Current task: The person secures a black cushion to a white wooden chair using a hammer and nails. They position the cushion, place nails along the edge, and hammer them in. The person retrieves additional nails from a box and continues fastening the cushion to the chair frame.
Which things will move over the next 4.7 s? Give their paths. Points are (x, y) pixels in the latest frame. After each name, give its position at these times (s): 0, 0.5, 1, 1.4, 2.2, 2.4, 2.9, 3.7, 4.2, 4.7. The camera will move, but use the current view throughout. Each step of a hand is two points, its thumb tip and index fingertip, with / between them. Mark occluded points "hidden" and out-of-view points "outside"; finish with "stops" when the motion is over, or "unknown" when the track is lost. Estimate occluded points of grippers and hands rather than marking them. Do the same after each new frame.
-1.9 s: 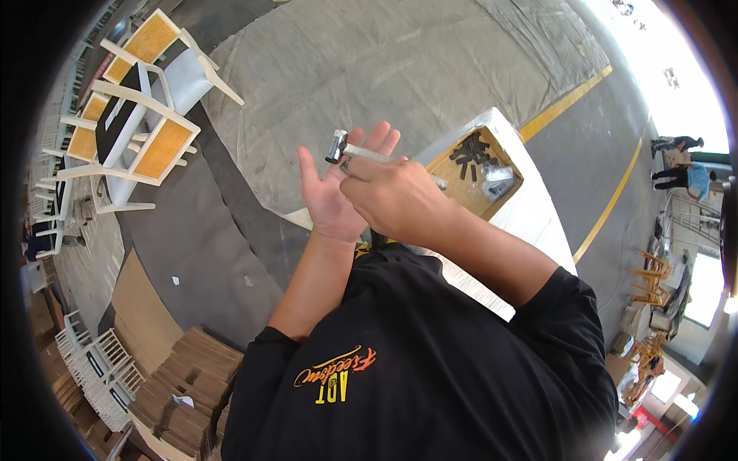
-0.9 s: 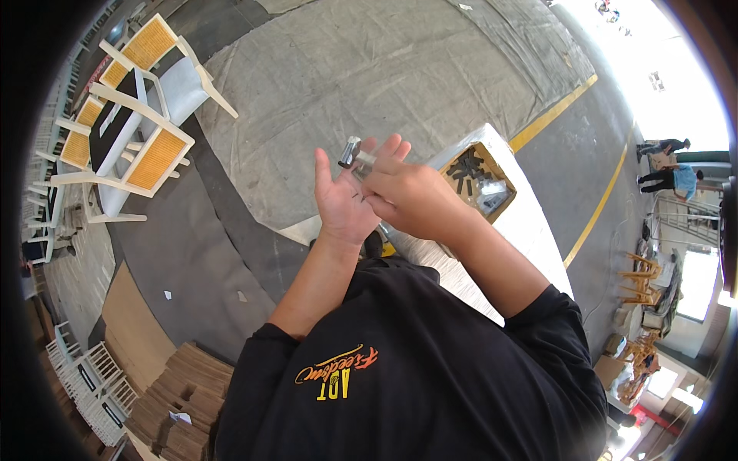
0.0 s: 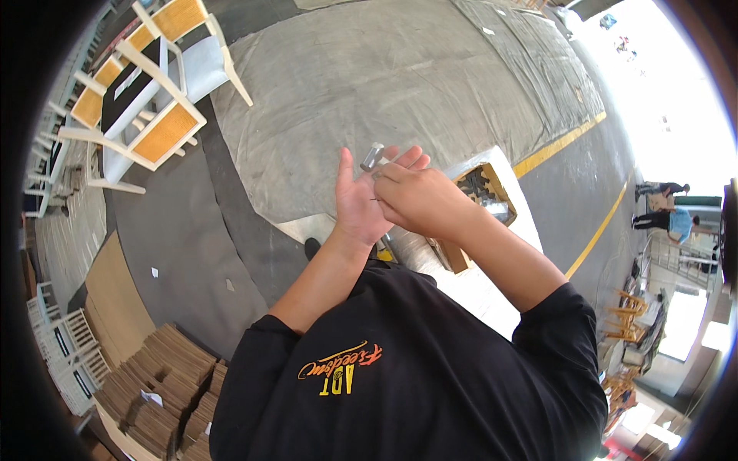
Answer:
small hammer with white-wrapped handle: (385, 163) (389, 169) (361, 187) (340, 204) (362, 203) (360, 197) (190, 239) (79, 291) (58, 289) (35, 242)
brown cardboard strip: (453, 254) (453, 254) (453, 254) (453, 254) (452, 247) (461, 246) (388, 201) (130, 210) (84, 216) (75, 182)
dark metal nameplate: hidden (384, 189) (334, 200) (317, 219) (335, 214) (334, 212) (199, 250) (86, 303) (63, 297) (35, 251)
dark metal nameplate: hidden (388, 179) (346, 192) (327, 209) (344, 206) (344, 202) (201, 239) (84, 297) (62, 294) (35, 247)
bunch of small nails: (375, 199) (374, 197) (326, 211) (312, 232) (327, 226) (324, 223) (199, 261) (89, 308) (65, 301) (36, 254)
left hand: (337, 148)/(397, 144) (334, 149)/(393, 146) (274, 167)/(337, 154) (254, 191)/(317, 171) (275, 181)/(340, 170) (267, 183)/(330, 166) (165, 248)/(175, 220) (83, 328)/(75, 302) (61, 318)/(55, 297) unknown
right hand: (386, 205)/(389, 195) (410, 191)/(412, 182) (456, 220)/(460, 222) (434, 208)/(437, 211) (439, 242)/(451, 240) (450, 239)/(461, 237) (392, 193)/(396, 183) (199, 200)/(204, 198) (94, 218)/(93, 211) (84, 185)/(89, 176)

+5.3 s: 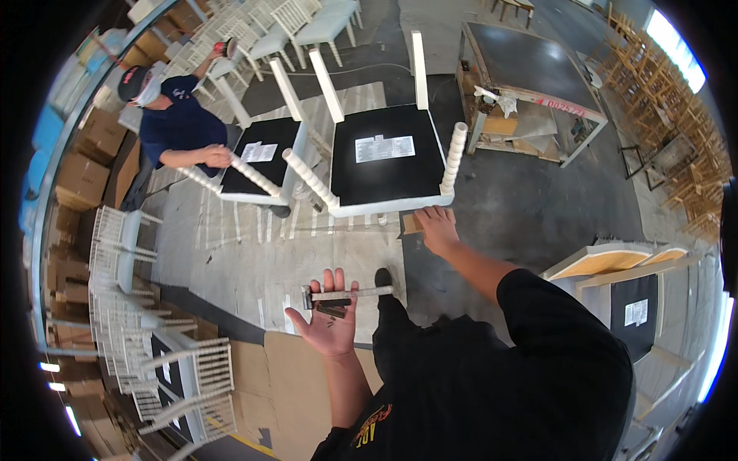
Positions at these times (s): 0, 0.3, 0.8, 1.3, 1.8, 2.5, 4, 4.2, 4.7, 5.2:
small hammer with white-wrapped handle: (343, 295) (352, 246) (366, 215) (372, 201) (411, 150) stops
brown cardboard strip: (422, 221) (426, 199) (420, 198) (409, 177) stops
dark metal nameplate: (331, 311) (337, 251) (353, 214) (362, 205) (366, 201) (375, 188) (417, 177) (413, 174) (402, 169) (389, 202)
dark metal nameplate: (336, 302) (340, 241) (357, 204) (366, 195) (368, 190) (373, 177) hidden hidden (397, 162) (397, 162)
bunch of small nails: (330, 323) (331, 258) (347, 218) (357, 210) (361, 206) (372, 196) hidden hidden hidden (384, 172)
left hand: (283, 310)/(313, 282) (302, 238)/(335, 227) (325, 201)/(358, 194) (333, 191)/(372, 181) (339, 183)/(375, 175) (343, 177)/(383, 165) (396, 173)/(391, 174) (389, 172)/(388, 171) (369, 182)/(371, 182) (385, 204)/(390, 200)
right hand: (427, 231)/(416, 211) (425, 213)/(417, 195) (426, 214)/(417, 194) (391, 216)/(393, 210) (419, 165)/(421, 166) (382, 193)/(385, 184) (418, 181)/(421, 181) (411, 172)/(413, 172) (403, 170)/(404, 171) (394, 199)/(393, 203)

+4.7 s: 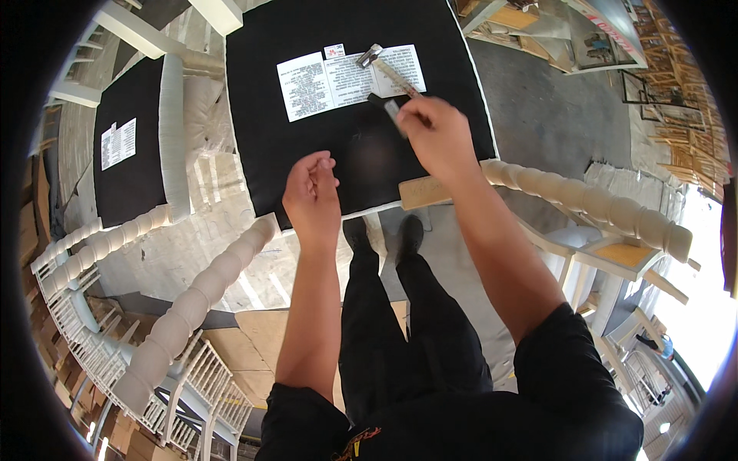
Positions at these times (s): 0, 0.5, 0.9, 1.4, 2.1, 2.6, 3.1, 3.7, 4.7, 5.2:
brown cardboard strip: (436, 190) (436, 190) (436, 190) (436, 190) (435, 221) (437, 216) (435, 211) (436, 209) (450, 200) (435, 201)
dark metal nameplate: (395, 116) (386, 212) (389, 224) (362, 196) (375, 186) (384, 188) (385, 190) (383, 190) (371, 187) (380, 190)
left hand: (327, 157)/(328, 149) (378, 219)/(384, 205) (390, 230)/(391, 212) (356, 204)/(353, 196) (359, 191)/(364, 182) (369, 198)/(378, 190) (371, 198)/(379, 192) (369, 197)/(377, 190) (355, 198)/(363, 189) (367, 196)/(375, 191)
right hand: (397, 121)/(398, 121) (396, 208)/(392, 211) (402, 218)/(403, 209) (430, 165)/(435, 154) (421, 184)/(428, 170) (422, 202)/(425, 180) (421, 202)/(424, 180) (421, 203)/(424, 181) (410, 199)/(417, 182) (419, 199)/(421, 179)

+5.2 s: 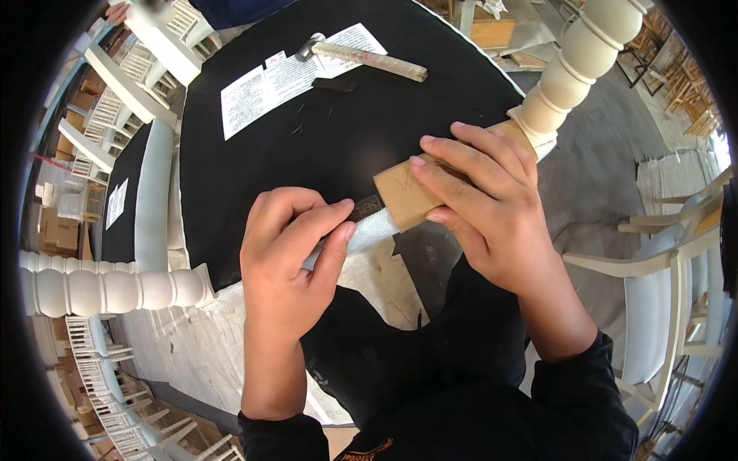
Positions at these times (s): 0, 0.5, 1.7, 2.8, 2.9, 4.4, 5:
brown cardboard strip: (450, 175) (455, 176) (459, 177) (383, 37) stops
dark metal nameplate: (362, 209) (370, 208) (372, 206) (382, 207) (381, 206) (376, 200) (374, 201)
left hand: (345, 227)/(348, 206) (352, 226)/(352, 204) (354, 220)/(357, 205) (368, 220)/(365, 209) (367, 219)/(364, 208) (356, 215)/(354, 202) (352, 214)/(352, 202)
right hand: (438, 213)/(423, 166) (444, 213)/(428, 165) (448, 212)/(431, 166) (362, 110)/(356, 110) (360, 110)/(357, 109) (389, 183)/(412, 178) (392, 181)/(413, 174)

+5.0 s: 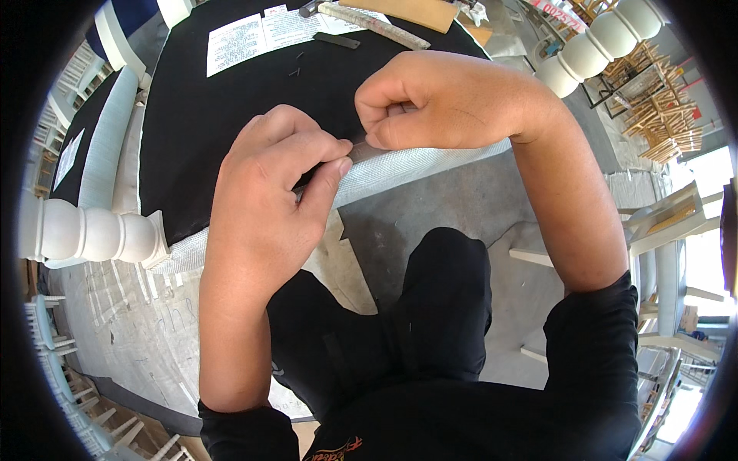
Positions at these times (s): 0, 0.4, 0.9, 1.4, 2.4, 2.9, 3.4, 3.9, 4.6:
small hammer with white-wrapped handle: (366, 22) (366, 22) (365, 20) (383, 14) (453, 155) (460, 160) (504, 156) (497, 167) (500, 173)
right hand: (379, 137)/(400, 134) (377, 141)/(399, 138) (376, 43)/(391, 42) (424, 28)/(431, 27) (489, 207)/(485, 163) (485, 209)/(483, 164) (497, 217)/(504, 169) (494, 221)/(502, 174) (487, 230)/(498, 178)

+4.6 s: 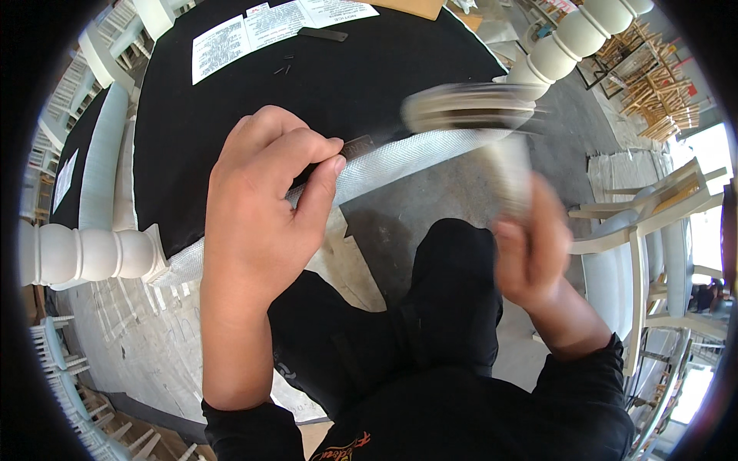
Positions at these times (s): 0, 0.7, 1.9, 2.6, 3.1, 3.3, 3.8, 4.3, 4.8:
small hammer with white-wrapped handle: (503, 161) (434, 168) (464, 163) (468, 136) (415, 154) (425, 145) (432, 149) (415, 82) (366, 86)
left hand: (324, 164)/(327, 149) (330, 166)/(330, 158) (328, 200)/(334, 136) (318, 183)/(326, 141) (322, 180)/(330, 141) (322, 181)/(328, 142) (329, 196)/(333, 143) (335, 200)/(331, 144) (338, 202)/(335, 150)
right hand: (494, 221)/(502, 167) (469, 225)/(476, 172) (475, 191)/(472, 145) (487, 175)/(477, 112) (477, 184)/(461, 132) (494, 168)/(481, 104) (487, 176)/(462, 120) (451, 92)/(445, 78) (367, 72)/(365, 64)

